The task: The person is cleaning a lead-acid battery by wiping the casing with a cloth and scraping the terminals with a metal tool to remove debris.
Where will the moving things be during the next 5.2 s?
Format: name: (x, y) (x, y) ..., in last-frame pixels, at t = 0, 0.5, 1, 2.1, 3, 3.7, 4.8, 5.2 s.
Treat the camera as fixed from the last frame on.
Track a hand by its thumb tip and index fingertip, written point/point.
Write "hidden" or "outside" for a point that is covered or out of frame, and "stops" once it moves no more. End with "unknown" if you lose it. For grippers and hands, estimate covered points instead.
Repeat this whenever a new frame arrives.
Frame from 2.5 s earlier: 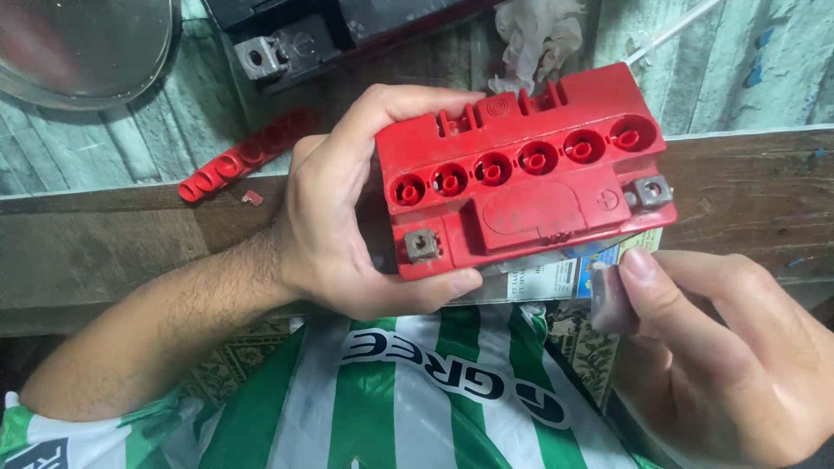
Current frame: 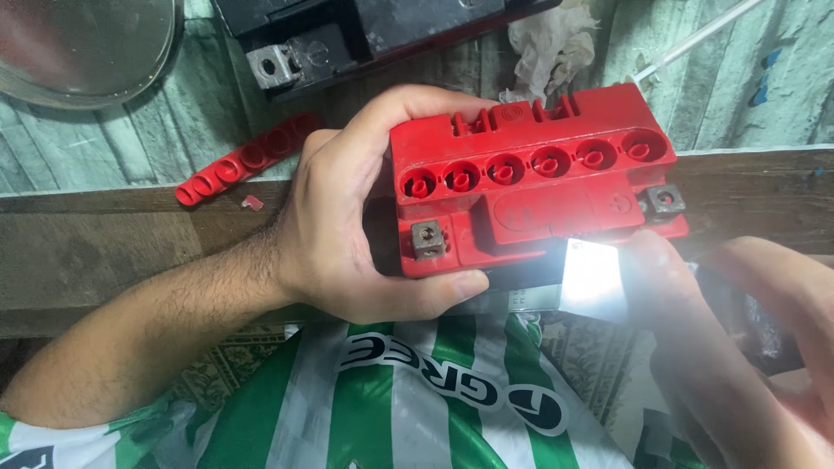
red-topped lead-acid battery: (534, 182) (536, 183) (541, 195) (535, 270) (542, 285) (545, 298) stops
long flat metal scraper blade: hidden hidden (590, 309) (705, 421) (616, 403) (601, 394) (607, 394) (600, 396)
left hand: (480, 279)/(472, 102) (483, 282)/(469, 105) (490, 293)/(483, 118) (483, 331)/(492, 193) (483, 341)/(506, 211) (493, 369)/(514, 235) stops

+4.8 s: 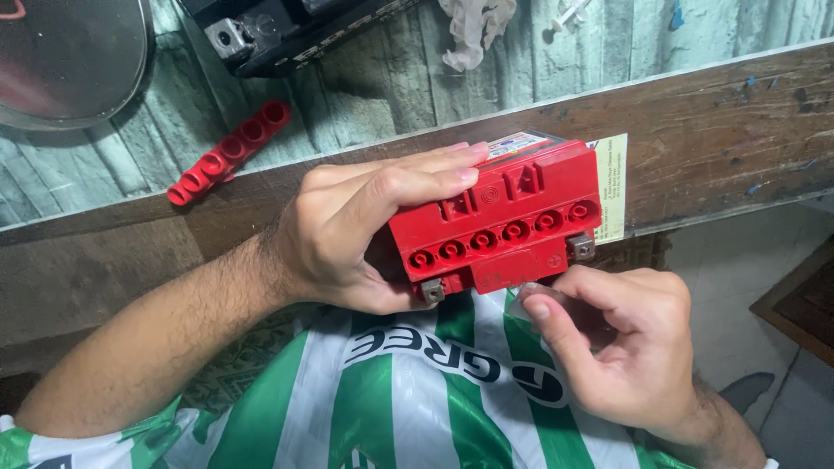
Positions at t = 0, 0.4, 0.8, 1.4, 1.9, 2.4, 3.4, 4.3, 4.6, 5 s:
left hand: (460, 299)/(461, 175) (460, 300)/(461, 175) (465, 295)/(459, 176) (456, 302)/(460, 173) (459, 298)/(461, 176) (468, 296)/(459, 182) (475, 302)/(452, 183) (471, 302)/(446, 189) (492, 295)/(472, 189) (475, 295)/(469, 182)
right hand: (529, 297)/(545, 325) (522, 302)/(539, 330) (521, 301)/(545, 332) (520, 303)/(540, 333) (520, 302)/(542, 336) (527, 297)/(551, 336) (549, 294)/(546, 320) (505, 335)/(541, 294) (511, 320)/(545, 289) (509, 312)/(551, 287)

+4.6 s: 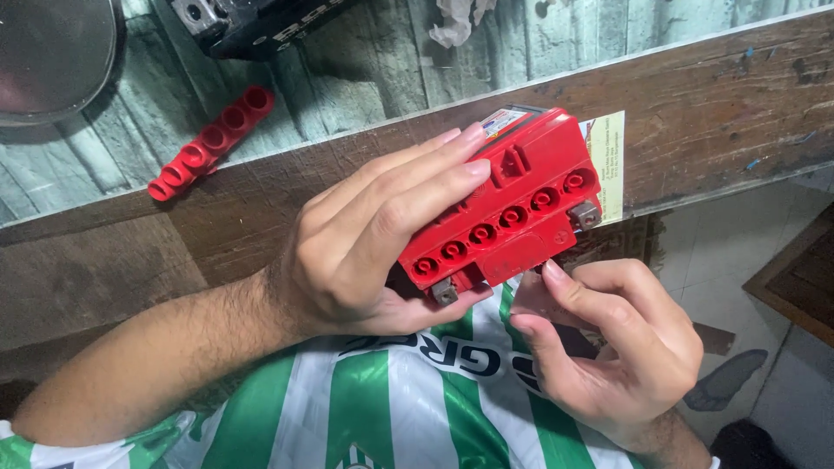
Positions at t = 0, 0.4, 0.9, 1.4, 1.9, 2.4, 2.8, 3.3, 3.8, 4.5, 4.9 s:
long flat metal scraper blade: (573, 313) (575, 314) (572, 313) (574, 317) (574, 315) (579, 312) (583, 312) (582, 306) (583, 315) (525, 308) (526, 310)
left hand: (494, 284)/(470, 174) (478, 284)/(467, 167) (474, 287)/(466, 165) (477, 283)/(467, 167) (481, 270)/(466, 165) (472, 288)/(466, 169) (470, 294)/(465, 169) (477, 271)/(468, 166) (481, 288)/(471, 168) stops
right hand: (514, 309)/(547, 275) (511, 300)/(554, 273) (510, 298)/(553, 274) (505, 303)/(549, 273) (508, 299)/(553, 276) (508, 302)/(540, 275) (536, 294)/(537, 292) (533, 275)/(531, 292) (518, 289)/(528, 293) (521, 283)/(524, 296) (523, 283)/(526, 302)

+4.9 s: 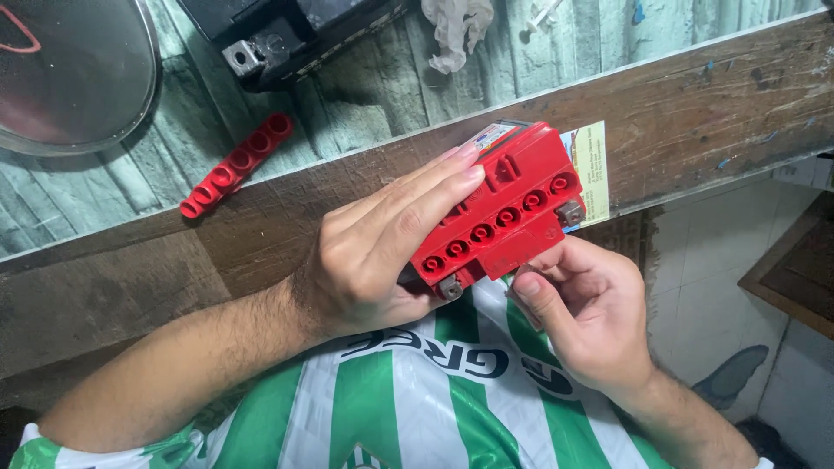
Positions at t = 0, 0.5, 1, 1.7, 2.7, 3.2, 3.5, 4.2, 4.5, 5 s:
long flat metal scraper blade: (525, 300) (572, 272) (583, 273) (582, 287) (578, 270) (591, 294) (592, 291) (546, 259) (588, 296) (571, 260)
left hand: (488, 273)/(471, 175) (484, 274)/(469, 171) (485, 280)/(468, 173) (480, 277)/(464, 175) (478, 286)/(466, 173) (479, 277)/(464, 175) stops
right hand: (522, 274)/(525, 293) (563, 267)/(577, 273) (567, 269)/(590, 278) (563, 270)/(571, 298) (550, 259)/(542, 293) (562, 268)/(556, 314) (561, 264)/(548, 297) (553, 269)/(564, 300) (550, 264)/(550, 290) (550, 251)/(539, 301)

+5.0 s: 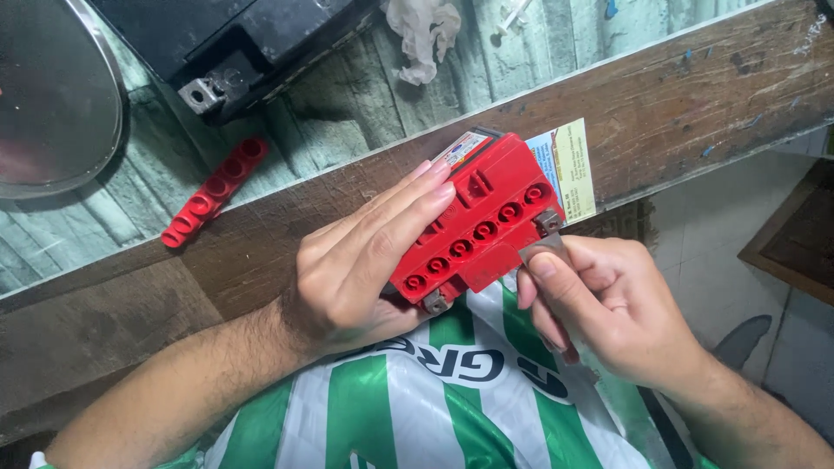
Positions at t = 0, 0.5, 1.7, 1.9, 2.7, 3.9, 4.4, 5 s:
red-topped lead-acid battery: (473, 221) (472, 221) (469, 222) (468, 221) (457, 218) (439, 203) (423, 227) (429, 226)
long flat metal scraper blade: (555, 266) (530, 288) (528, 300) (527, 298) (626, 237) (713, 67) (713, 84) (713, 84)
red six-plug battery cap strip: (214, 193) (214, 193) (214, 193) (214, 193) (214, 193) (214, 193) (209, 188) (334, 281)
left hand: (459, 295)/(441, 191) (452, 300)/(437, 192) (460, 301)/(431, 193) (459, 300)/(431, 192) (440, 273)/(449, 273) (442, 352)/(421, 289) (176, 226)/(143, 185) (292, 352)/(243, 343)
right hand: (534, 259)/(527, 307) (545, 293)/(526, 306) (536, 272)/(538, 249) (545, 272)/(543, 257) (608, 288)/(612, 169) (502, 232)/(519, 175) (465, 250)/(495, 125) (434, 305)/(453, 275)

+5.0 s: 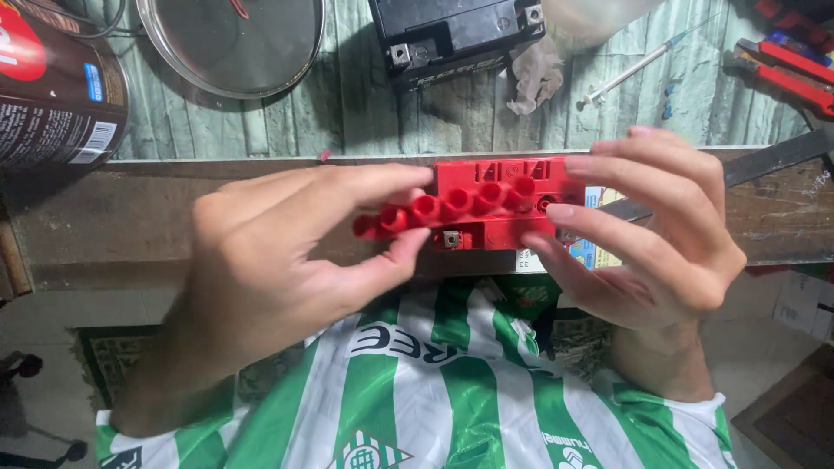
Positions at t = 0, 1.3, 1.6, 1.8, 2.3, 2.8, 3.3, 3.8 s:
red six-plug battery cap strip: (443, 207) (535, 200) (534, 202) (548, 213) (606, 221) (521, 212) (513, 208) (511, 211)
left hand: (425, 220)/(420, 184) (462, 184)/(472, 160) (454, 165)/(480, 148) (550, 222)/(552, 168) (522, 260)/(526, 244) (470, 226)/(473, 202) (467, 204)/(449, 186) (462, 204)/(466, 156)
right hand: (523, 233)/(550, 206) (607, 214)/(610, 197) (595, 243)/(602, 219) (545, 254)/(562, 201) (540, 239)/(609, 178) (547, 212)/(578, 181) (561, 199)/(574, 179) (565, 206)/(573, 195)

